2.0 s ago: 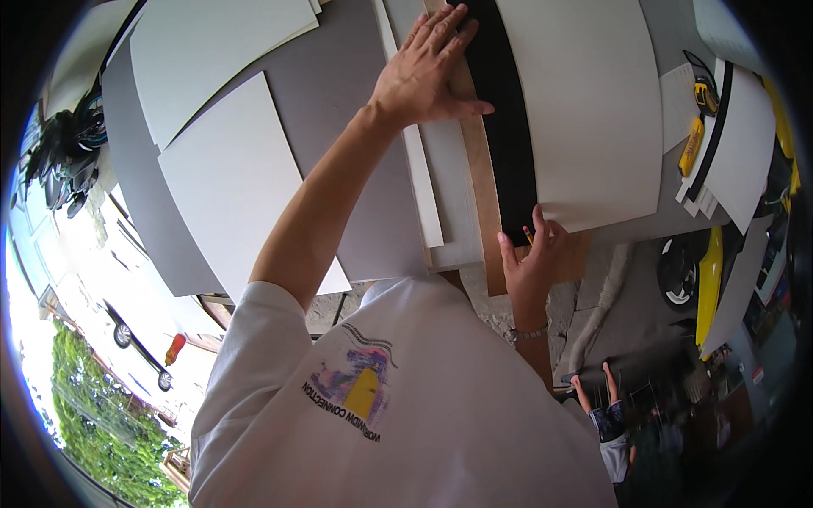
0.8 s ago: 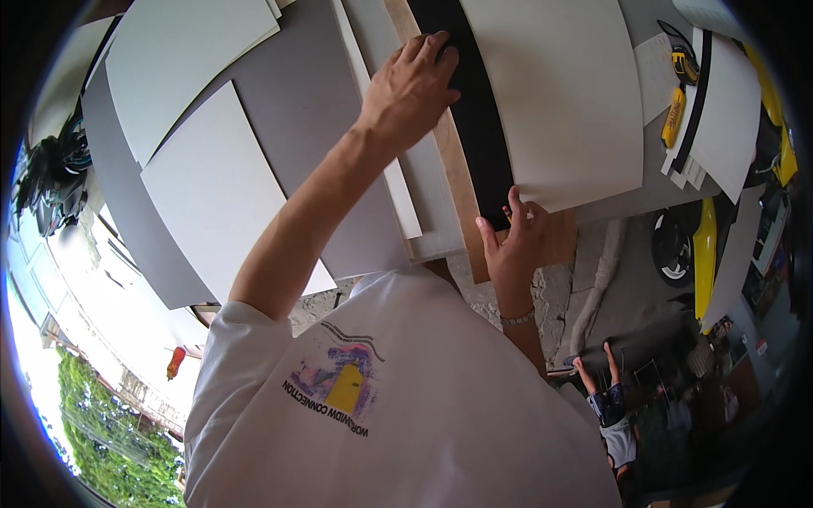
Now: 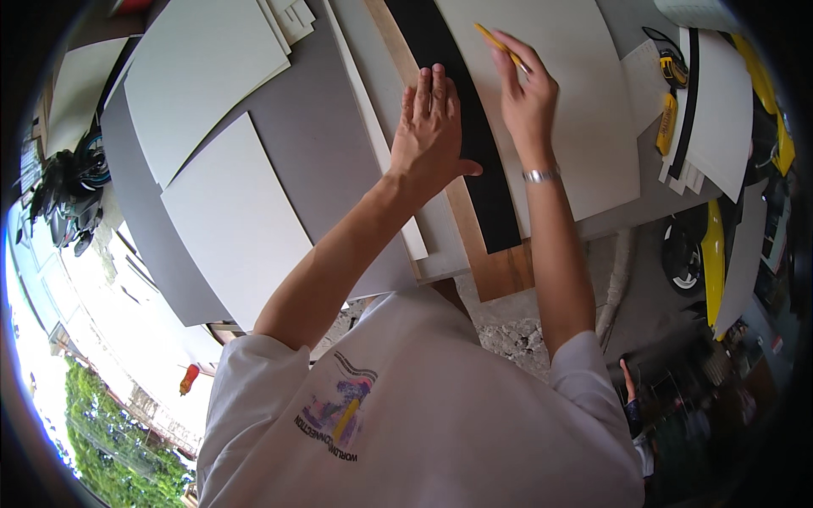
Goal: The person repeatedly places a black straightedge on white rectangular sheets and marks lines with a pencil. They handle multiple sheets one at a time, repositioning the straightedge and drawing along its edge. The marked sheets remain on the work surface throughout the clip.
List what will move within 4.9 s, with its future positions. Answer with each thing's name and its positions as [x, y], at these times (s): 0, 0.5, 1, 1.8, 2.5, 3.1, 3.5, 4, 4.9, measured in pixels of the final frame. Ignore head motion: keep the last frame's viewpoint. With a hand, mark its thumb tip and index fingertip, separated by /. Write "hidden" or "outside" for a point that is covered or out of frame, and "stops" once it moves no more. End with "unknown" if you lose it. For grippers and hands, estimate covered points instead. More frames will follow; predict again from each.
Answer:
black straightedge strip: [469, 117] [468, 117] [466, 118] [628, 142] [662, 146] [472, 118] [475, 126] stops
yellow pencil: [503, 48] [459, 16] [555, 290] [593, 300] [627, 310] hidden hidden hidden [512, 242]
white rectangular sheet: [549, 95] [549, 95] [549, 95] [521, 99] [512, 85] [557, 107] stops
left hand: [478, 168]/[448, 80] [478, 170]/[449, 80] [473, 167]/[445, 79] [500, 28]/outside [343, 20]/[355, 21] [449, 134]/[425, 65] unknown
right hand: [496, 48]/[495, 36] [451, 18]/[450, 3] [536, 296]/[543, 282] [635, 283]/[630, 283] [615, 294]/[618, 285] [516, 235]/[518, 231] [515, 242]/[520, 235] [512, 241]/[519, 235] [480, 241]/[516, 214]

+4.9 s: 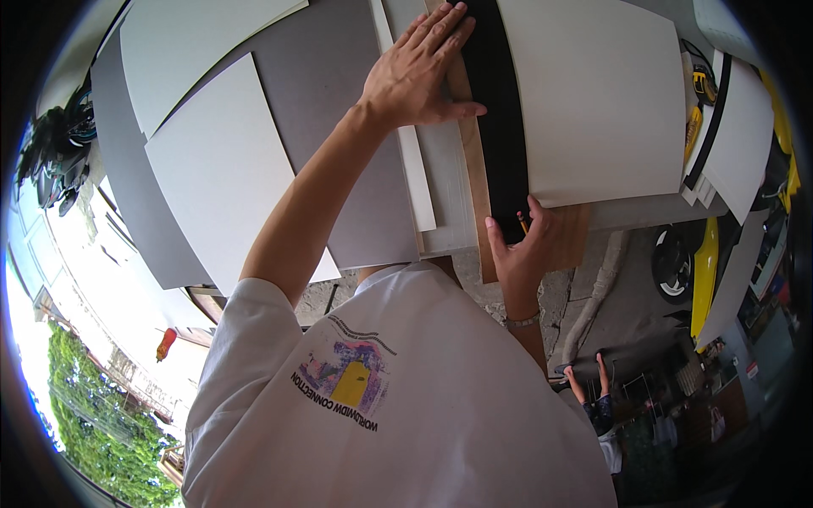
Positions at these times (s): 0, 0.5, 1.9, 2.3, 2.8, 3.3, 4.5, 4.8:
black straightedge strip: [500, 99] [499, 97] [500, 97] [502, 90] [499, 92] [498, 93] [706, 189] [665, 135]
yellow pencil: [523, 225] [522, 221] [523, 221] [529, 139] outside [537, 185] hidden hidden
white rectangular sheet: [588, 94] [588, 94] [588, 94] [588, 94] [588, 94] [588, 94] [560, 95] [567, 81]
right hand: [489, 219]/[531, 196] [488, 218]/[527, 194] [487, 218]/[528, 195] [519, 211]/[540, 196] outside [538, 199]/[539, 184] [630, 306]/[624, 284] [607, 278]/[592, 264]

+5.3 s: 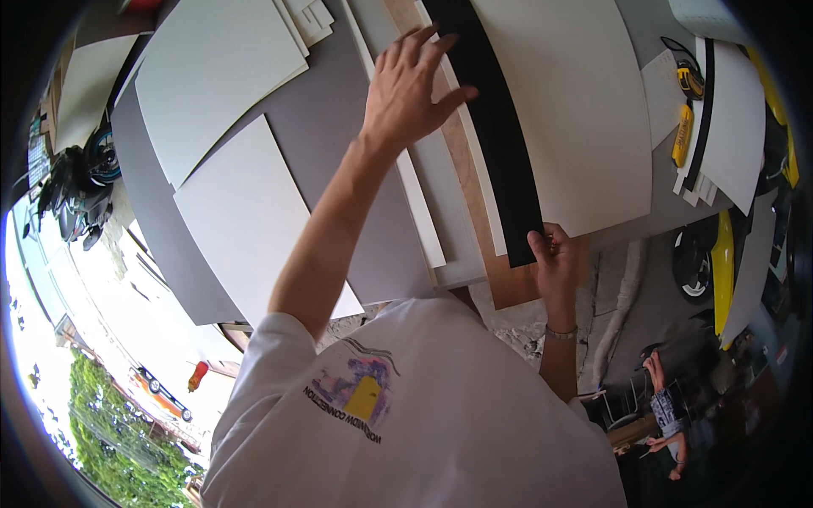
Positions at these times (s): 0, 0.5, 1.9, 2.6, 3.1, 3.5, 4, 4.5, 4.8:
yellow pencil: hidden [538, 245] [522, 252] [523, 253] [522, 253] [522, 250] [520, 249] [577, 102] [492, 7]
left hand: [470, 89]/[444, 40] [476, 117]/[457, 34] unknown
right hand: [529, 229]/[528, 233] [517, 237]/[534, 228] [495, 251]/[531, 222] [495, 251]/[529, 222] [496, 251]/[529, 223] [495, 250]/[528, 223] [496, 248]/[529, 222] [582, 99]/[569, 93] [493, 7]/outside

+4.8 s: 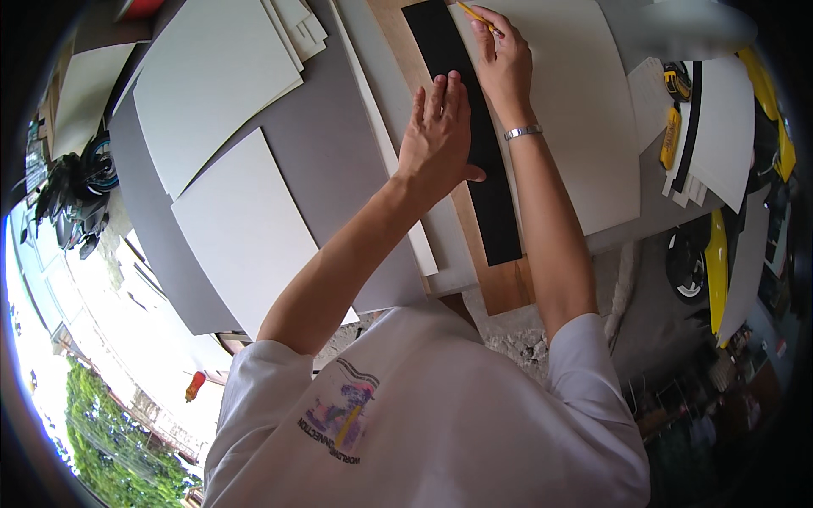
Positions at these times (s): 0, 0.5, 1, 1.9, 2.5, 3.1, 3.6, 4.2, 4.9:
black straightedge strip: [478, 130] [479, 129] [467, 125] [508, 172] [673, 280] [717, 149] [676, 279] [441, 157] [300, 164]
yellow pencil: [480, 19] [507, 113] [513, 254] hidden hidden [627, 309] hidden hidden [378, 244]
white rectangular sheet: [551, 112] [551, 112] [551, 112] [551, 112] [542, 125] [152, 91] [211, 82] [200, 72] [200, 72]
white rectangular sheet: [246, 230] [246, 230] [246, 230] [246, 230] [246, 230] [246, 230] [246, 230] [246, 230] [246, 261]
right hand: [481, 19]/[477, 9] [501, 120]/[499, 101] [494, 258]/[520, 244] [528, 313]/[536, 313] [596, 366]/[596, 356] [638, 291]/[632, 264] [561, 378]/[580, 359] [433, 327]/[437, 297] [352, 240]/[378, 243]

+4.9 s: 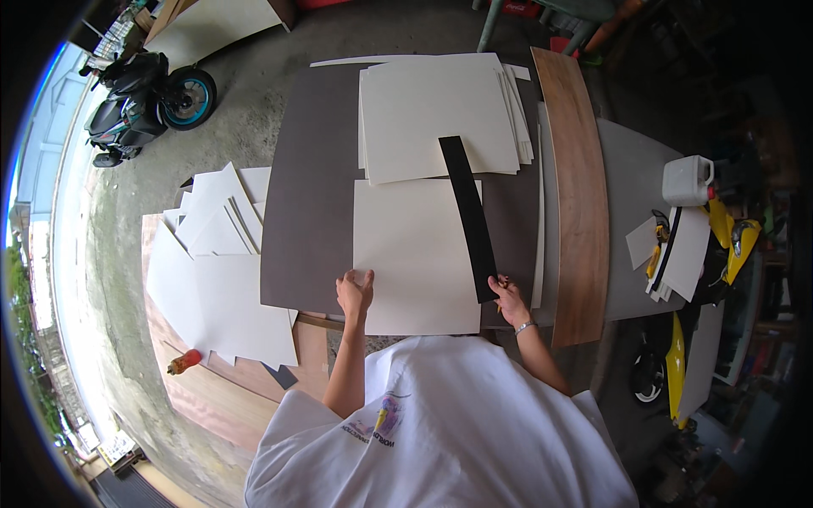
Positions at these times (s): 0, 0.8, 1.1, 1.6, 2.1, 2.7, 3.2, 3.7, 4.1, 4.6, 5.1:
black straightedge strip: [471, 216] [645, 259] [704, 262] [567, 247] stops
yellow pencil: [503, 284] [604, 351] [644, 360] [583, 317] [575, 323] hidden hidden [567, 326] stops
white rectangular sheet: [417, 257] [440, 227] [590, 231] [598, 250] stops
left hand: [371, 272]/[352, 272] [361, 274]/[365, 276] [532, 250]/[528, 254] [558, 254]/[545, 253] [566, 248]/[571, 204] unknown
right hand: [488, 276]/[500, 285] [612, 335]/[610, 327] [649, 338]/[649, 332] [577, 308]/[575, 304] [566, 313]/[572, 302] [564, 317]/[572, 303] [562, 319]/[573, 303] [550, 323]/[573, 305] stops

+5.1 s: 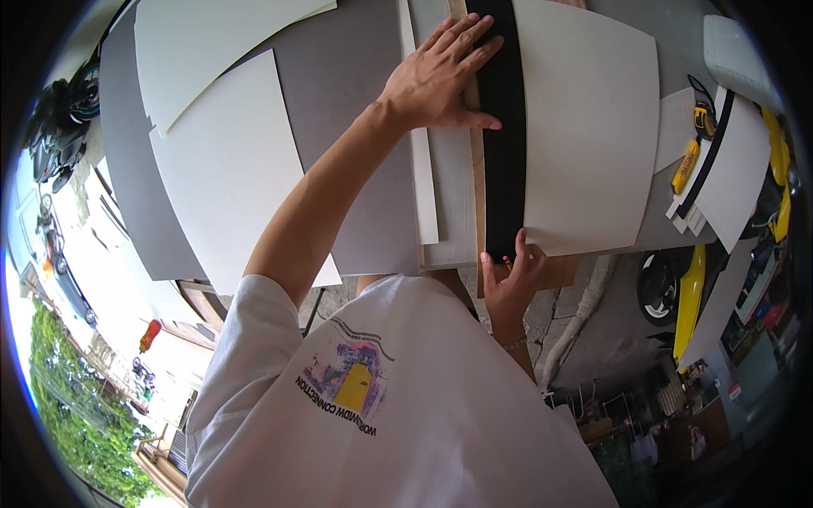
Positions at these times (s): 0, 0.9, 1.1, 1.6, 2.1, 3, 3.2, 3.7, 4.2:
black straightedge strip: [504, 121] [506, 121] [504, 121] [503, 121] [503, 126] [502, 120] [502, 120] [502, 122] [479, 118]
yellow pencil: [508, 264] [509, 263] [508, 262] [504, 262] [500, 261] [580, 81] [542, 20] [532, 170] [497, 246]
right hand: [484, 253]/[522, 228] [484, 253]/[523, 228] [483, 253]/[522, 227] [482, 252]/[521, 226] [480, 253]/[520, 227] [573, 75]/[567, 65] [530, 14]/[533, 4] [526, 166]/[528, 146] [481, 243]/[516, 228]

